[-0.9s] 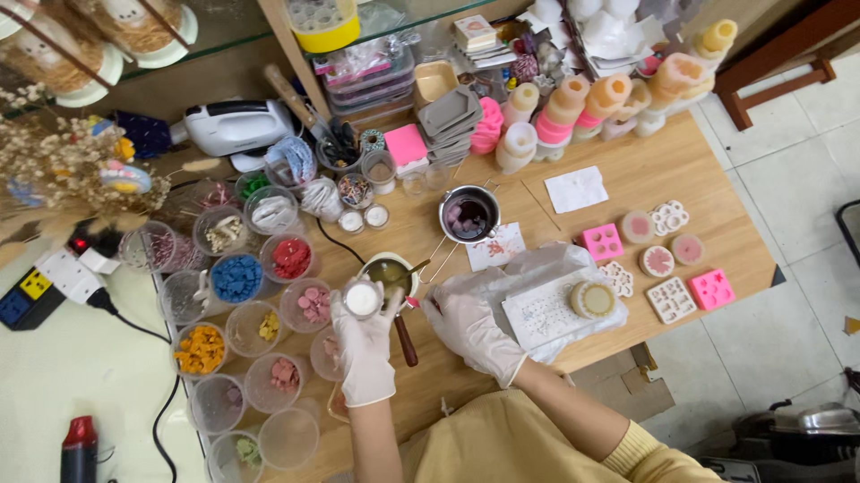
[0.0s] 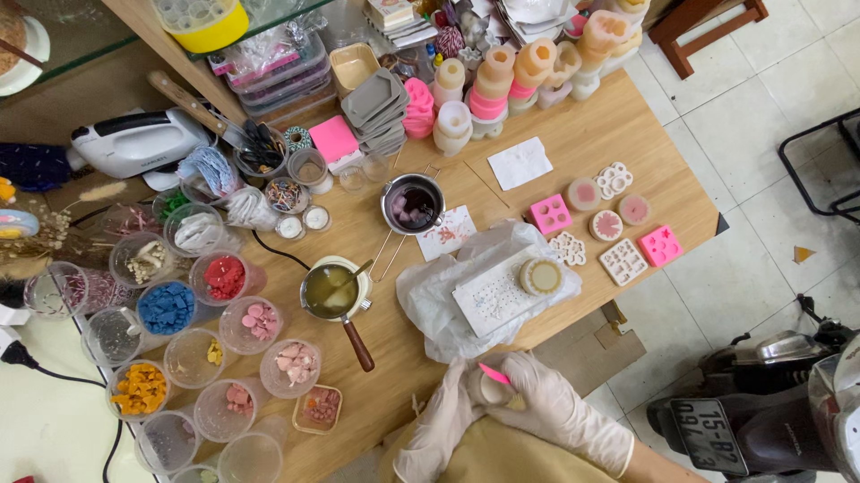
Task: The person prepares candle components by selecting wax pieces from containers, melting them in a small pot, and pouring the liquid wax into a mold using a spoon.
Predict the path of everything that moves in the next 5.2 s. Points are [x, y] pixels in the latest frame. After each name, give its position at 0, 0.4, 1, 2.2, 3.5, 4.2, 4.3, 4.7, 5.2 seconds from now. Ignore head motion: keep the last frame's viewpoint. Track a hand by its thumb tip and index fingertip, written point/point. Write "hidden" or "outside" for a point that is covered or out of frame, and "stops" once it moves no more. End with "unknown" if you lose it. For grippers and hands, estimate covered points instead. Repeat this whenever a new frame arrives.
small glass jar with white candle wax: [493, 388] [544, 257] [474, 297] [457, 301] stops
pink plastic sculpting tool: [494, 374] [566, 245] [461, 291] [486, 185] stops
small saucepan with wooden handle: [331, 291] [331, 291] [331, 291] [303, 289] [421, 330] [441, 332] stops
long gold spoon: [349, 279] [349, 279] [349, 279] [349, 279] [432, 339] [473, 311] [475, 308] [478, 310] [479, 303]
left hand: [458, 362]/[485, 361] [441, 341]/[434, 324] [454, 367]/[443, 330] [323, 324]/[352, 312] [423, 380]/[440, 403] [444, 385]/[458, 404] [447, 385]/[461, 403] [450, 383]/[464, 405] [443, 382]/[459, 400]
right hand: [493, 414]/[498, 376] [542, 278]/[556, 232] [470, 309]/[465, 285] [522, 163]/[518, 133] [466, 333]/[452, 322] [528, 285]/[512, 289] [529, 283]/[512, 289] [530, 281]/[516, 289] [532, 274]/[515, 283]

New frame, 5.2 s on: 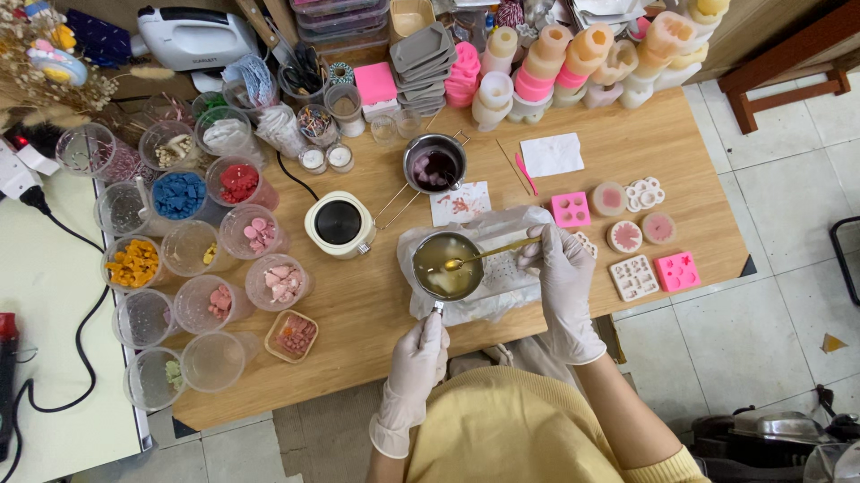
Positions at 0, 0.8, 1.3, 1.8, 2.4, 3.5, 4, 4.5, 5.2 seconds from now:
small saucepan with wooden handle: [447, 266] [420, 267] [415, 267] [419, 268] [389, 281] [322, 310] [278, 327] [272, 329] [280, 323]
long gold spoon: [489, 252] [510, 248] [501, 261] [484, 252] [242, 295] stops
steel wire-handled pot of purple wax: [434, 164] [434, 164] [434, 164] [434, 164] [434, 164] [411, 147] [333, 200] [334, 208] [334, 208]
left hand: [435, 318]/[446, 339] [409, 318]/[420, 344] [404, 317]/[416, 342] [407, 318]/[418, 342] [381, 336]/[394, 357] [324, 369]/[343, 382] [288, 389]/[315, 401] [280, 391]/[309, 403] [287, 384]/[314, 398]
right hand: [549, 229]/[530, 236] [568, 231]/[550, 236] [551, 265]/[545, 269] [553, 242]/[539, 243] [472, 156]/[459, 166] [408, 209]/[408, 195] [366, 265]/[357, 251] [383, 246]/[377, 248] [368, 226]/[360, 242]

